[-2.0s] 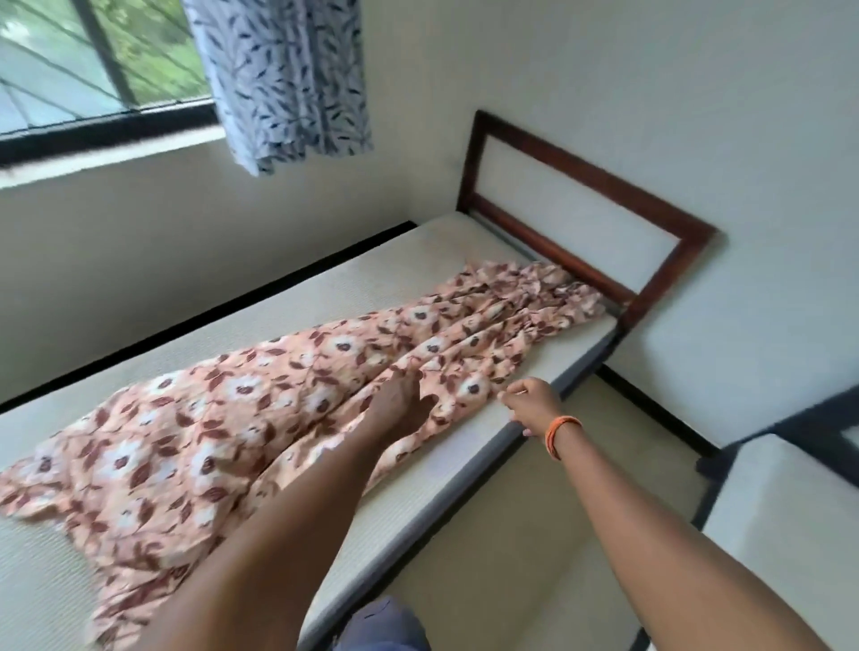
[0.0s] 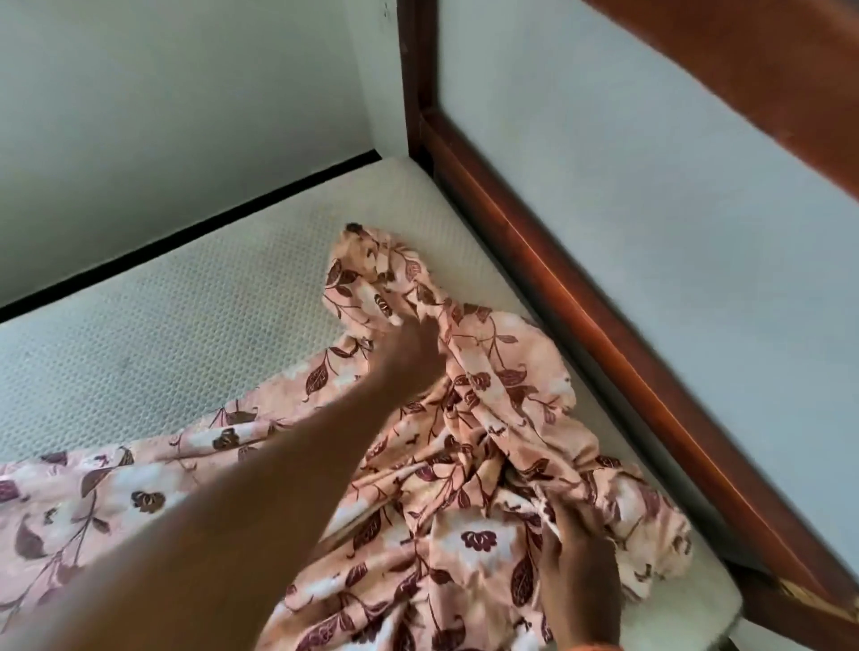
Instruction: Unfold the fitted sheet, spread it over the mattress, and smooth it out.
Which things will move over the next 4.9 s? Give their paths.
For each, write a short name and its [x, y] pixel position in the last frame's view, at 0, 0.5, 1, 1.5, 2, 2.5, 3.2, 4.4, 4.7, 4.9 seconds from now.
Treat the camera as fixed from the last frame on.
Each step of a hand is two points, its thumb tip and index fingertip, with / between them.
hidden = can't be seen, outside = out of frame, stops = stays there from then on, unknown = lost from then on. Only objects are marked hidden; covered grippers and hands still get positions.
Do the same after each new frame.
peach floral fitted sheet: [436, 483] [410, 445] [302, 433] [298, 472] [290, 503] [295, 519] [388, 517] [392, 475] [392, 465] [396, 483]
right hand: [541, 538]/[545, 495] [524, 435]/[510, 422] [492, 463]/[490, 409] [598, 508]/[590, 497] [652, 594]/[649, 613] [627, 604]/[630, 599] outside/[747, 624] unknown

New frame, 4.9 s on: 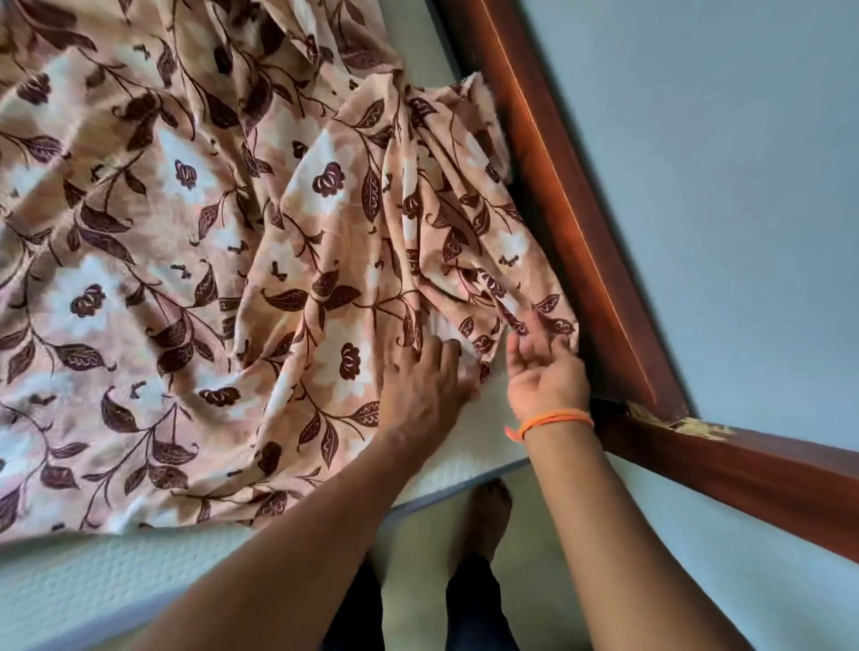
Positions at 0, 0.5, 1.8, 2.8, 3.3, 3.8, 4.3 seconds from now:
peach floral fitted sheet: [262, 262] [290, 273] [301, 281] [336, 327] [339, 325] [342, 324] [332, 312]
left hand: [465, 380]/[441, 357] [513, 514]/[505, 506] [501, 498]/[517, 500] [478, 463]/[501, 437] unknown
right hand: [553, 342]/[537, 324] [562, 476]/[593, 479] [569, 451]/[562, 436] [603, 412]/[578, 389] unknown

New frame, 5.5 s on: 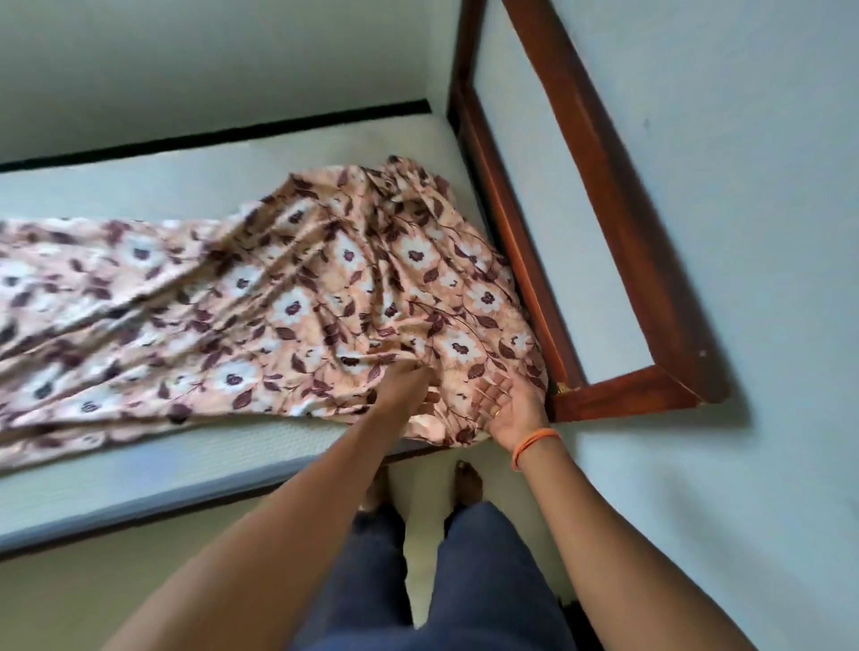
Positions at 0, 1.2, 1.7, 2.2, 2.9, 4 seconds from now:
left hand: [427, 375]/[434, 376] outside outside outside outside outside
right hand: [501, 363]/[484, 374] outside outside outside outside outside

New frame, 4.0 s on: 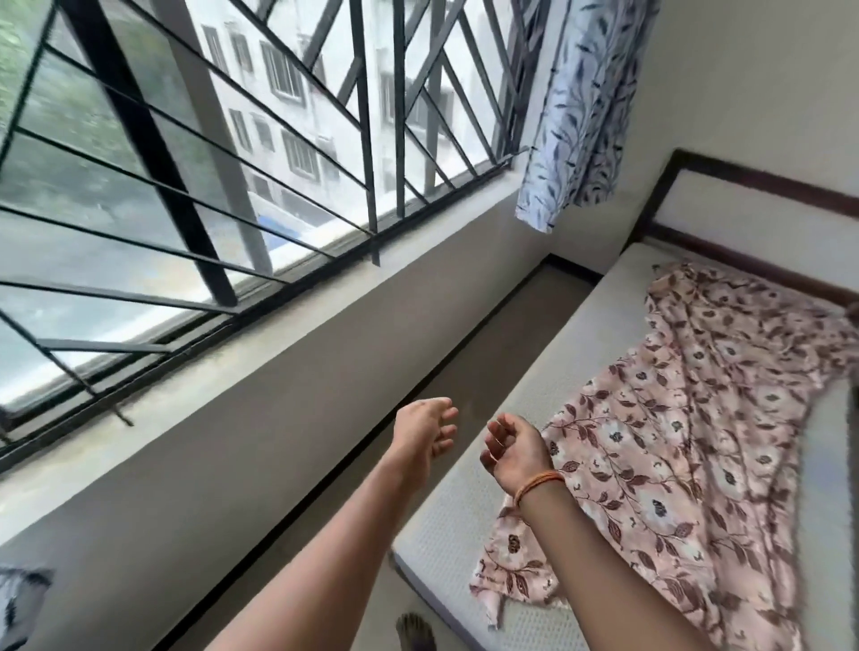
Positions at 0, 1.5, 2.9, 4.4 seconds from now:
peach floral fitted sheet: [691, 450] [691, 450] [738, 277] [707, 264]
left hand: [448, 399]/[453, 399] [605, 220]/[608, 222] [671, 254]/[673, 254] [636, 248]/[617, 255]
right hand: [500, 412]/[497, 412] [619, 247]/[617, 242] [673, 258]/[676, 257] [639, 265]/[651, 263]

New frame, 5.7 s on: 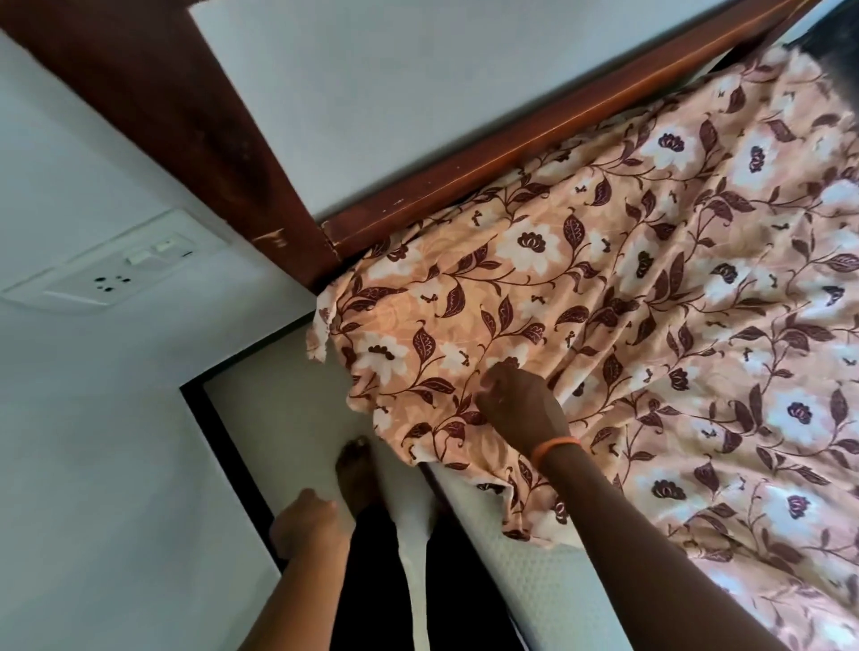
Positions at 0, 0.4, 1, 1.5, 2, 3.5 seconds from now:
peach floral fitted sheet: [651, 329] [604, 336] [533, 339] [510, 325] [493, 323] [469, 335]
left hand: [320, 497]/[327, 500] [400, 404]/[399, 411] [337, 380]/[322, 387] [282, 311]/[276, 314] [329, 301]/[328, 304] [329, 350]/[349, 365]
right hand: [482, 391]/[484, 386] [415, 408]/[434, 389] [372, 352]/[369, 338] [351, 313]/[349, 272] [337, 311]/[348, 279] [342, 406]/[339, 410]

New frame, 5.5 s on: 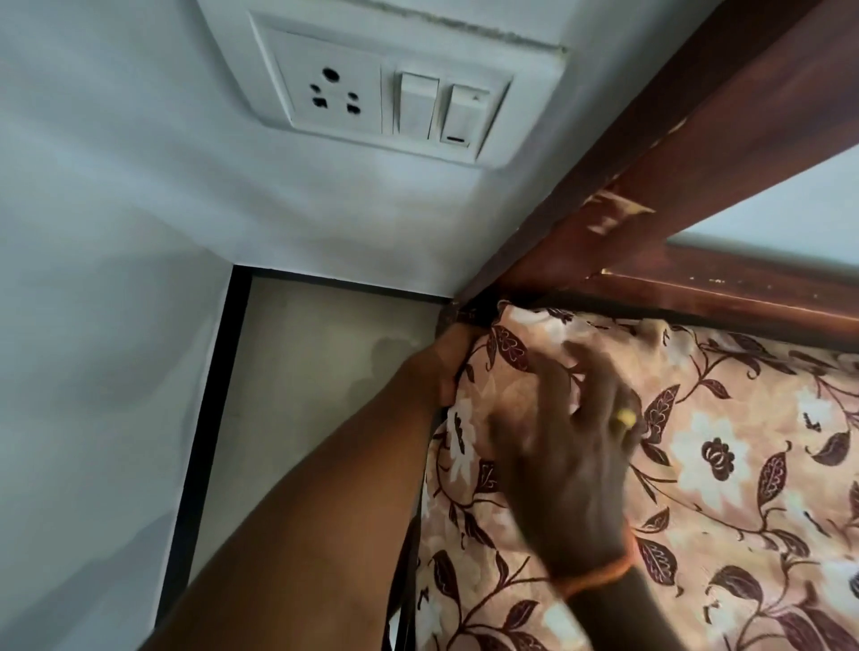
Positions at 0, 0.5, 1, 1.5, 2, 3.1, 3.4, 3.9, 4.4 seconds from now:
peach floral fitted sheet: [664, 483] [687, 494] [736, 588] outside outside outside outside outside outside
left hand: [500, 323]/[521, 353] [486, 322]/[480, 337] unknown

